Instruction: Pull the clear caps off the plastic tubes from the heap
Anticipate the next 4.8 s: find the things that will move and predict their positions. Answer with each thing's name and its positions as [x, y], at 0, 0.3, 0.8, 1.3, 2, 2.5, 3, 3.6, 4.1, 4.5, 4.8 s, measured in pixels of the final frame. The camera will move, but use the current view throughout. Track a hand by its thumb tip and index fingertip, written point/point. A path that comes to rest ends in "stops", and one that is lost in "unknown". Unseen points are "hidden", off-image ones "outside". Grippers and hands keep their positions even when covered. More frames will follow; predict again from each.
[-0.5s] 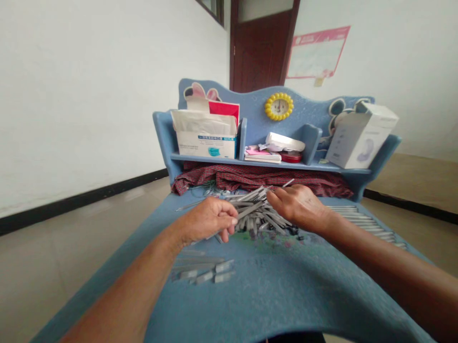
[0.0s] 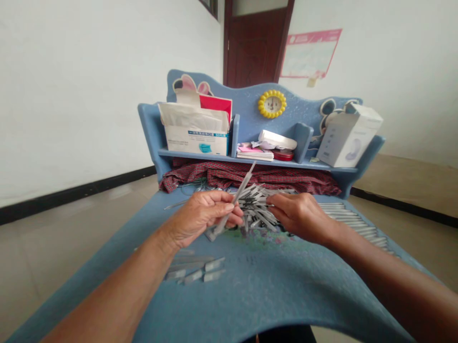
translucent grey pen tube: [235, 200] [236, 205] [236, 218] [242, 218] [247, 209] [248, 214] [247, 219] [247, 221] stops
small black end plug: hidden hidden hidden [252, 223] [271, 197] [275, 198] [274, 205] [273, 209] hidden hidden hidden
left hand: [235, 209]/[238, 208] [239, 211]/[241, 212] [242, 222]/[240, 222] [254, 223]/[246, 220] [249, 220]/[243, 217] [250, 224]/[245, 220] [247, 228]/[244, 226] [247, 229]/[244, 229] stops

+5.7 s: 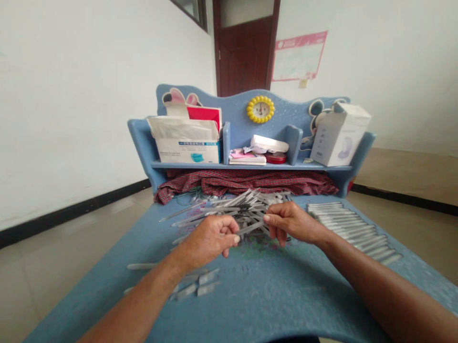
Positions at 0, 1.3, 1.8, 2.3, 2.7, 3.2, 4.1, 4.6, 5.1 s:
translucent grey pen tube: [243, 231] [324, 201] [328, 206] hidden hidden hidden hidden hidden hidden
translucent grey pen tube: hidden hidden hidden hidden hidden [207, 231] [207, 219] [211, 225] [226, 221]
thin pen refill: hidden hidden hidden hidden hidden [247, 222] [245, 222] [242, 225] [237, 213]
left hand: [240, 240]/[238, 241] [242, 232]/[237, 234] [228, 227]/[224, 231] [212, 227]/[211, 234] [207, 233]/[206, 236] [208, 241]/[206, 245] [200, 236]/[198, 239] [208, 241]/[206, 244] [227, 233]/[229, 233]
right hand: [262, 221]/[273, 231] [343, 203]/[341, 206] [350, 212]/[343, 212] unknown

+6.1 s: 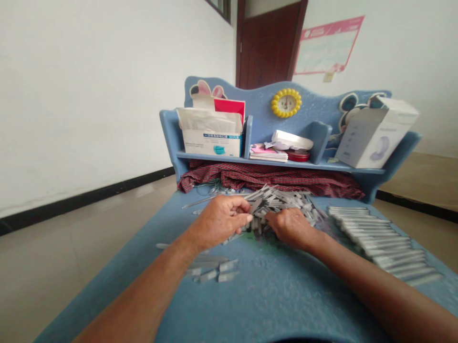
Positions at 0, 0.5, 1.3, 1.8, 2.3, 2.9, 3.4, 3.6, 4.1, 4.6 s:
translucent grey pen tube: [238, 229] [256, 215] [257, 220] [258, 224] [259, 227] stops
small black end plug: hidden [270, 207] [269, 211] [267, 217] hidden hidden hidden hidden hidden hidden
left hand: [252, 220]/[251, 220] [253, 227]/[253, 230] [253, 230]/[253, 235] [253, 234]/[253, 237] [251, 238]/[252, 241] stops
right hand: [274, 222]/[273, 224] [272, 209]/[274, 210] [269, 214]/[271, 213] [266, 218]/[272, 219] [268, 223]/[272, 227] [269, 229]/[273, 233] [269, 225]/[280, 237] stops

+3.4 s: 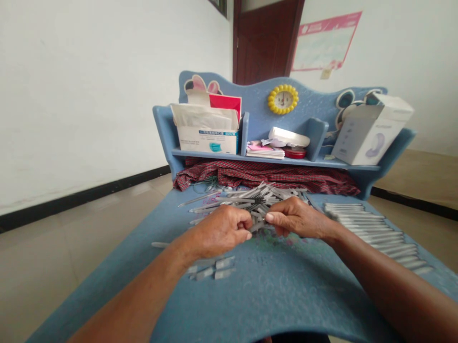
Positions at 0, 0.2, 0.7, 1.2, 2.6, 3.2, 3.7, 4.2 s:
translucent grey pen tube: [256, 227] [256, 227] [256, 227] [256, 227] [260, 236] [262, 211] [246, 203] [248, 204]
clear pen cap: hidden hidden [224, 274] [224, 274] [237, 254] [239, 218] [226, 194] [230, 197]
left hand: [248, 237]/[247, 241] [249, 237]/[247, 240] [248, 237]/[247, 239] [250, 236]/[247, 239] [228, 256]/[231, 264] [241, 221]/[242, 223] [228, 183]/[225, 197] [228, 187]/[227, 200]
right hand: [265, 223]/[276, 234] [265, 221]/[276, 233] [264, 222]/[277, 234] [263, 222]/[278, 235] [278, 223]/[289, 230] [284, 206]/[292, 219] [266, 212]/[279, 228] [266, 213]/[275, 225]

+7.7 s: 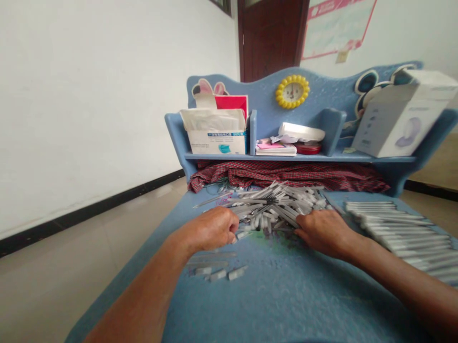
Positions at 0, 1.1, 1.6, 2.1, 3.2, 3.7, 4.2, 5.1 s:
translucent grey pen tube: [288, 219] [280, 227] [275, 228] [252, 206] [241, 207] [242, 210] [243, 209] [243, 217]
clear pen cap: [237, 273] [237, 273] [237, 273] [237, 273] [237, 273] [237, 273] [237, 273] [227, 271]
left hand: [231, 240]/[229, 242] [250, 218]/[253, 222] [265, 230]/[271, 229] [246, 213]/[249, 217] [236, 215]/[237, 220] [238, 217]/[237, 223] [241, 225]/[240, 229] [251, 212]/[252, 211]
right hand: [299, 230]/[305, 230] [305, 229]/[313, 234] [295, 231]/[303, 235] [286, 205]/[289, 212] [308, 202]/[308, 207] [305, 203]/[305, 209] [300, 202]/[299, 208] [247, 290]/[244, 295]

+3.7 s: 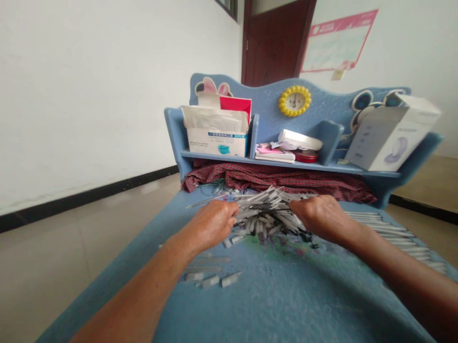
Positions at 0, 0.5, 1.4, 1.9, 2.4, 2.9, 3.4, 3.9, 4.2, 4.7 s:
translucent grey pen tube: [238, 213] [241, 213] [241, 221] [258, 212] [261, 213] [265, 216] [261, 221] [249, 226] [255, 220] [259, 220]
clear pen cap: [231, 279] [231, 279] [220, 278] [289, 193] [280, 199] [284, 206] [286, 206] [270, 245] stops
left hand: [234, 221]/[233, 227] [238, 229]/[237, 233] [249, 216]/[250, 216] [255, 221]/[256, 224] [256, 225]/[258, 227] [256, 227]/[259, 232] [254, 230]/[255, 235] [253, 225]/[252, 228] [255, 227]/[255, 230] [254, 228]/[254, 233]
right hand: [301, 210]/[301, 216] [297, 209]/[296, 215] [241, 299]/[237, 305] [293, 195]/[295, 192] [283, 202]/[287, 198] [283, 209]/[285, 208] [287, 210]/[290, 211] [278, 242]/[279, 243] [288, 229]/[288, 228] [280, 220]/[281, 220]

